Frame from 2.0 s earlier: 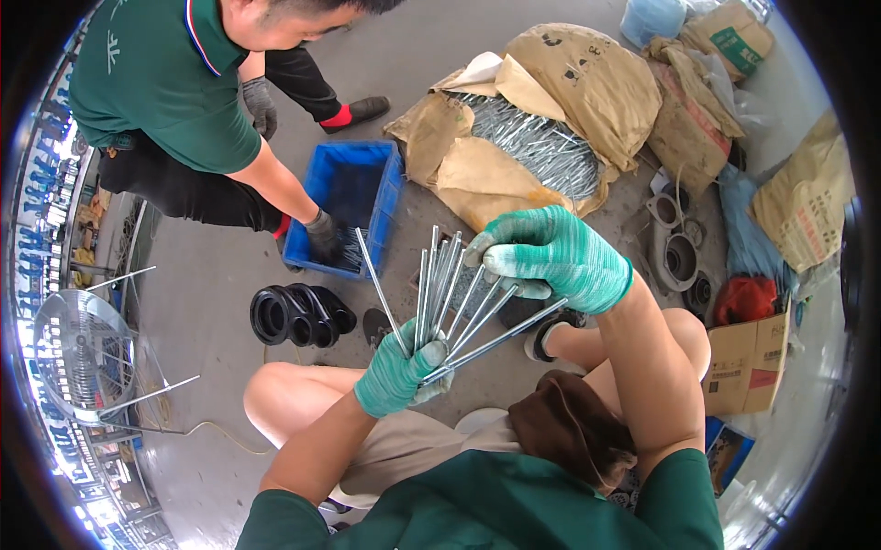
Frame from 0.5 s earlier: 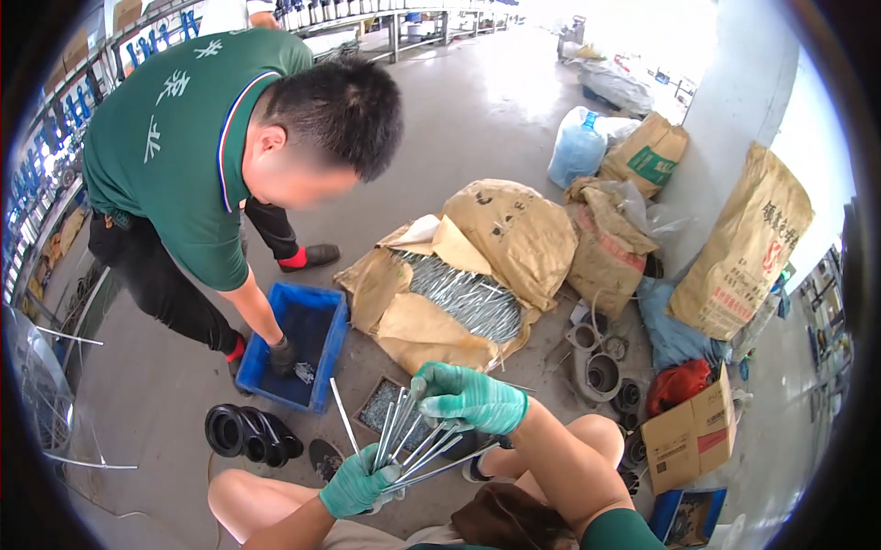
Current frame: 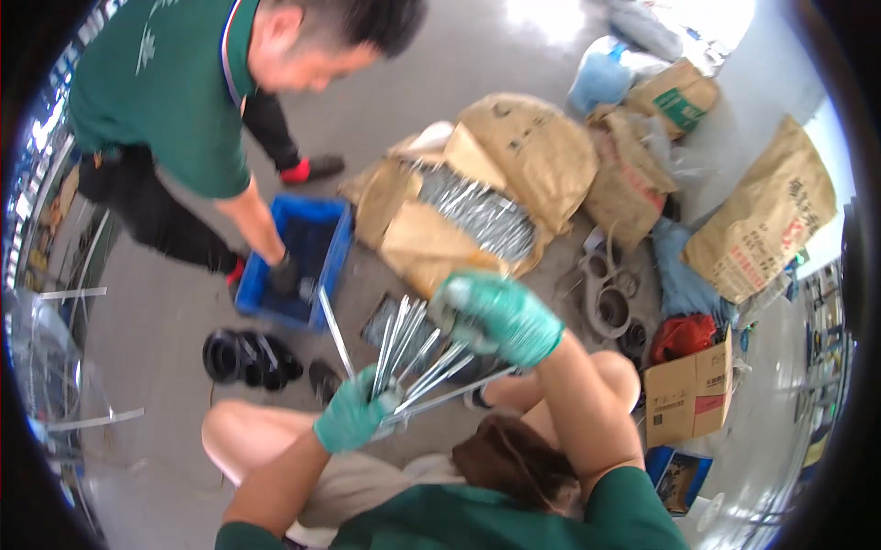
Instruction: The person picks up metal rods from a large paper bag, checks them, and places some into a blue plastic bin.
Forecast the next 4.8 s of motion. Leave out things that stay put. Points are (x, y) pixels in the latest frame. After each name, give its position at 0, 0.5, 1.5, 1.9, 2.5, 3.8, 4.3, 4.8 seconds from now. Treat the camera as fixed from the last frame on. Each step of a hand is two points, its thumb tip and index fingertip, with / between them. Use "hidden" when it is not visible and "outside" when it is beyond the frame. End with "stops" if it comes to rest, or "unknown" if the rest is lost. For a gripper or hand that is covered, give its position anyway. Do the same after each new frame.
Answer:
bundle of long metal bolts: (410, 363) (407, 362) (406, 362) (407, 364) (408, 369) (429, 397) (440, 411) (418, 381)
left hand: (397, 399)/(390, 390) (394, 400)/(393, 393) (394, 397)/(393, 391) (395, 400)/(394, 394) (393, 402)/(396, 398) (408, 427)/(411, 421) (414, 437)/(413, 427) (396, 419)/(402, 407)
right hand: (451, 297)/(440, 311) (445, 302)/(426, 303) (432, 312)/(427, 301) (431, 316)/(422, 299) (452, 296)/(445, 287) (447, 358)/(442, 352) (468, 374)/(461, 359) (441, 341)/(427, 335)

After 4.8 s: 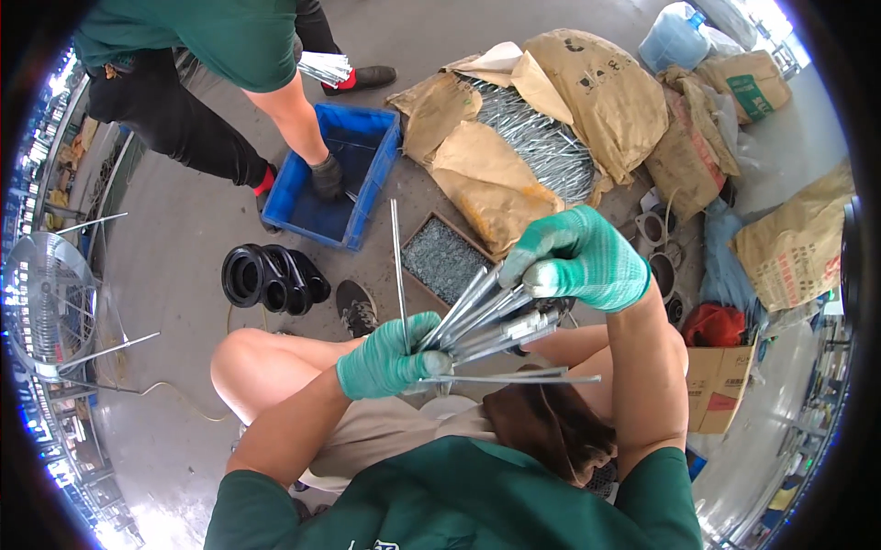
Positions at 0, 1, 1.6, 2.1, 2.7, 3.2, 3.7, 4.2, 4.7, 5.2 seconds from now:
bundle of long metal bolts: (476, 322) (475, 315) (469, 309) (469, 311) (469, 322) (476, 335) (469, 321) (456, 300) (469, 317) (471, 338)
left hand: (445, 363)/(451, 348) (452, 356)/(451, 338) (439, 349)/(442, 332) (440, 349)/(442, 334) (438, 356)/(443, 336) (445, 369)/(448, 347) (437, 355)/(450, 341) (431, 343)/(442, 340) (438, 348)/(455, 341) (445, 366)/(458, 364)
right hand: (531, 283)/(510, 272) (548, 249)/(532, 248) (549, 248)/(522, 243) (543, 259)/(522, 247) (548, 238)/(533, 229) (526, 255)/(498, 268) (528, 260)/(518, 249) (518, 248)/(498, 243) (513, 253)/(487, 241) (515, 273)/(496, 262)

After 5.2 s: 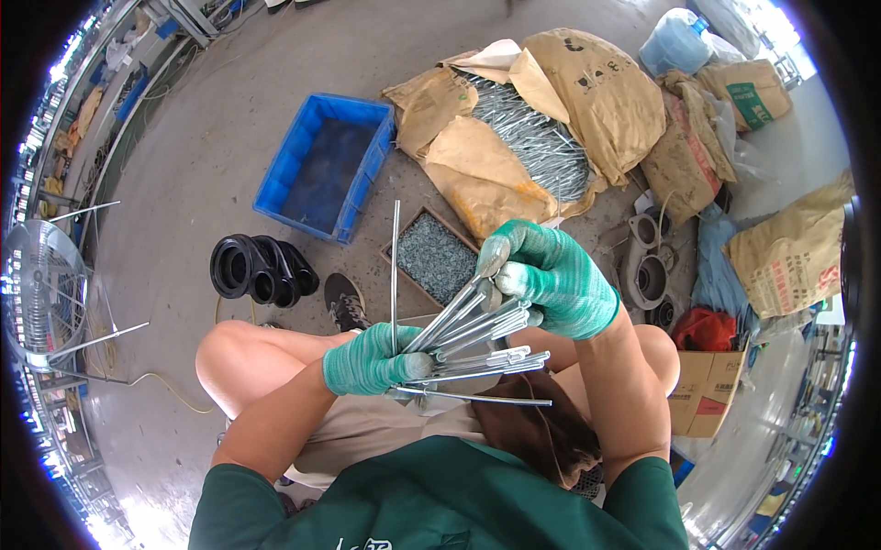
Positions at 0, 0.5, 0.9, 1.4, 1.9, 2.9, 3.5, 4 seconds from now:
bundle of long metal bolts: (457, 335) (464, 342) (461, 339) (464, 338) (462, 334) (462, 339) (468, 352) (473, 360)
right hand: (504, 271)/(485, 259) (506, 254)/(490, 248) (506, 293)/(486, 278) (527, 260)/(497, 244) (514, 249)/(489, 244) (489, 263)/(467, 250) (491, 273)/(478, 276) (508, 263)/(488, 265)

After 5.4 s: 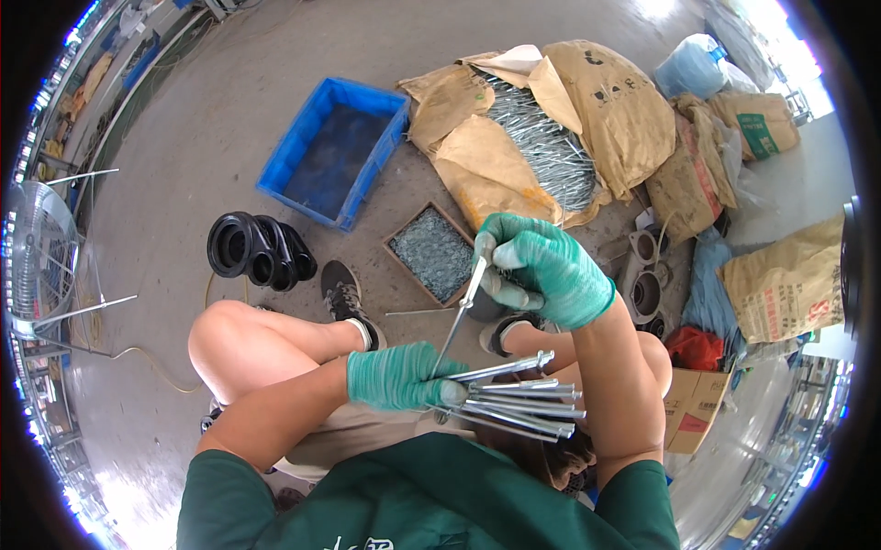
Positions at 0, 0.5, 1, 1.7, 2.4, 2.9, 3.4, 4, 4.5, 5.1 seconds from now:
bundle of long metal bolts: (498, 395) (355, 201) (298, 178) (315, 163) (399, 160) (424, 182) (471, 244) (474, 256) (491, 291) (500, 277)
left hand: (463, 396)/(465, 395) (313, 242)/(363, 237) (264, 213)/(328, 227) (297, 200)/(342, 204) (386, 224)/(398, 197) (407, 234)/(414, 235) (439, 290)/(451, 276) (438, 308)/(462, 296) (450, 339)/(481, 332) (456, 332)/(494, 316)
right hand: (507, 243)/(492, 256) (455, 237)/(452, 248) (418, 317)/(419, 318) (442, 286)/(426, 287) (415, 228)/(421, 219) (535, 127)/(539, 96) (545, 187)/(536, 148) (612, 144)/(493, 147) (545, 244)/(480, 207) (535, 246)/(494, 195)

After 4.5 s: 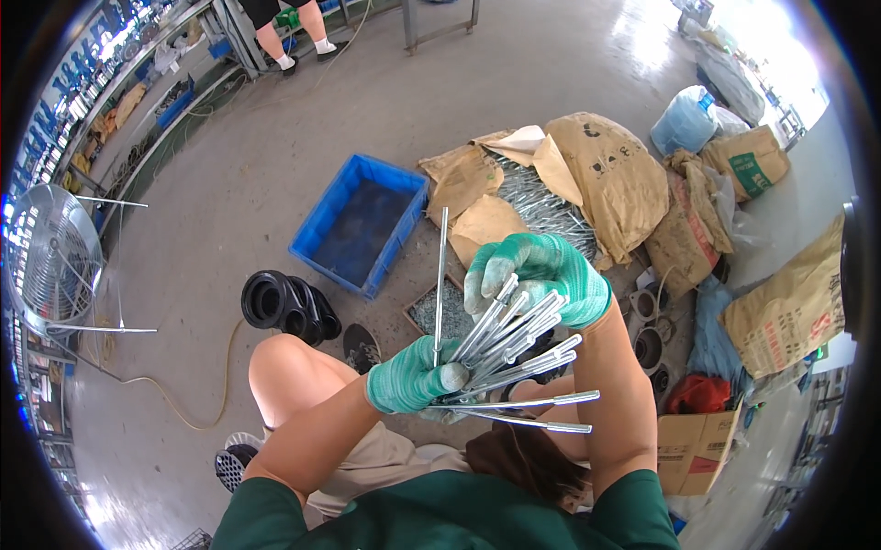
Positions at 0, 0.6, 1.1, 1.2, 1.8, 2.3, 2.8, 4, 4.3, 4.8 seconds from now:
bundle of long metal bolts: (496, 341) (504, 332) (498, 323) (472, 283) (475, 266) (477, 265) (488, 286) (487, 288) (475, 213) (349, 252)
left hand: (464, 373)/(489, 376) (469, 371)/(499, 365) (461, 354)/(500, 312) (444, 320)/(483, 298) (464, 304)/(466, 283) (477, 318)/(476, 291) (449, 313)/(490, 307) (439, 284)/(461, 301) (422, 293)/(428, 277) (328, 292)/(352, 286)
right hand: (531, 302)/(486, 278) (526, 305)/(496, 270) (499, 310)/(472, 287) (501, 302)/(472, 256) (498, 249)/(472, 202) (461, 268)/(451, 225) (488, 234)/(477, 250) (445, 286)/(453, 278) (456, 196)/(462, 209) (349, 259)/(354, 250)

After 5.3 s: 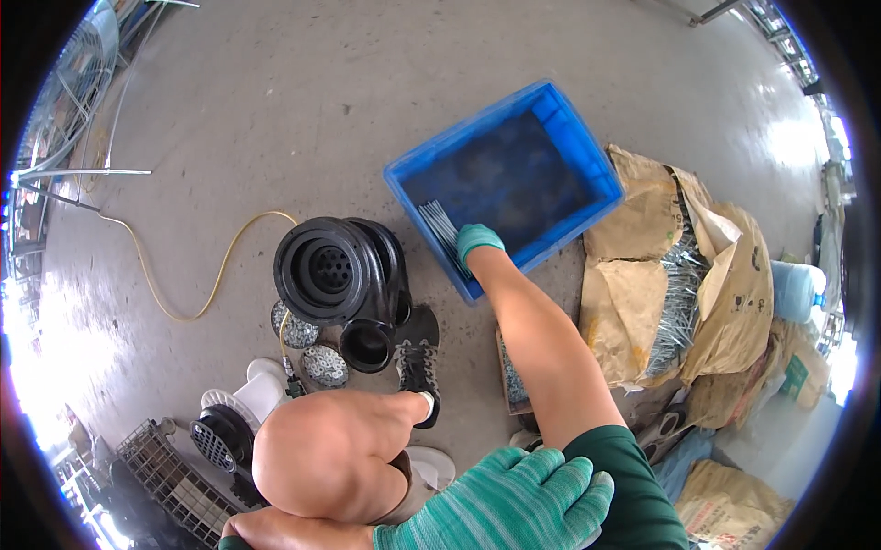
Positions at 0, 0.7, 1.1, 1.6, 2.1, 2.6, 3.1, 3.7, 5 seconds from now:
bundle of long metal bolts: hidden hidden hidden hidden hidden hidden (678, 295) (745, 342) (655, 501)
left hand: (445, 498)/(495, 463) (559, 526)/(599, 489) (581, 524)/(613, 488) (591, 502)/(617, 469) (599, 491)/(621, 458) (599, 501)/(621, 470) (591, 509)/(613, 477) (587, 514)/(601, 484) (695, 475)/(693, 473)
right hand: (468, 240)/(465, 239) (534, 238)/(530, 230) (641, 360)/(643, 364) (661, 327)/(651, 335) (657, 309)/(645, 320) (636, 294)/(648, 307) (670, 293)/(675, 291) (757, 329)/(755, 340) (652, 512)/(654, 496)

